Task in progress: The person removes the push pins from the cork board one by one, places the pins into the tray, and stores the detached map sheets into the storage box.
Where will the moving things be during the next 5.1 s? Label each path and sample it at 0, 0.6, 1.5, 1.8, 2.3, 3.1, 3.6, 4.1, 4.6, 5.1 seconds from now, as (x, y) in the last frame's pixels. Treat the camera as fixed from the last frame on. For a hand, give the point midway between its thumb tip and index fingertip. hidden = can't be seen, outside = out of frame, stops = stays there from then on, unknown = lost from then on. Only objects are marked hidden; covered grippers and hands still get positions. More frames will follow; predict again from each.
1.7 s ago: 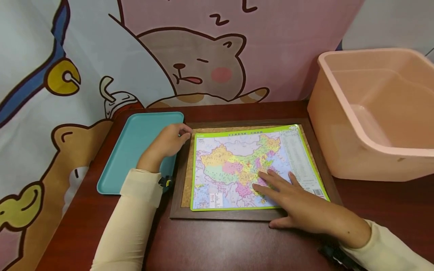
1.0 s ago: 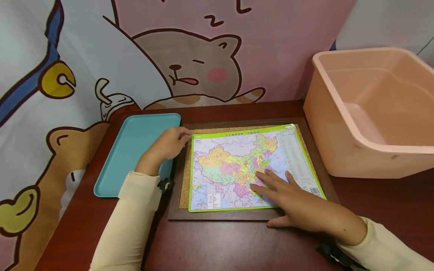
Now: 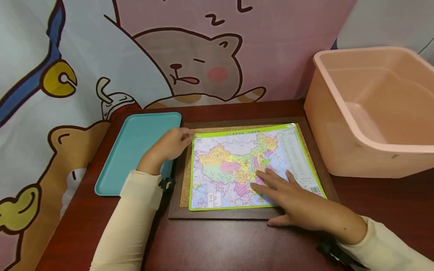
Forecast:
left hand: (198, 136) (200, 132) (201, 128) (200, 127) (201, 127) (204, 127) (207, 128) (210, 127) (213, 129) (212, 131)

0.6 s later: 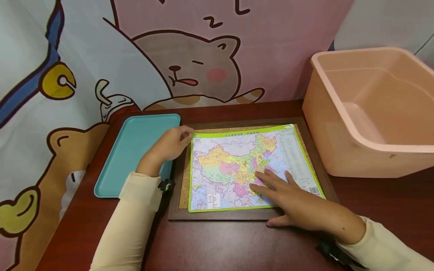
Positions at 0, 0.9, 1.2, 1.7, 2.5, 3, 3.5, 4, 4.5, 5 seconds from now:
left hand: (199, 134) (200, 129) (199, 128) (200, 128) (203, 129) (205, 129) (209, 128) stops

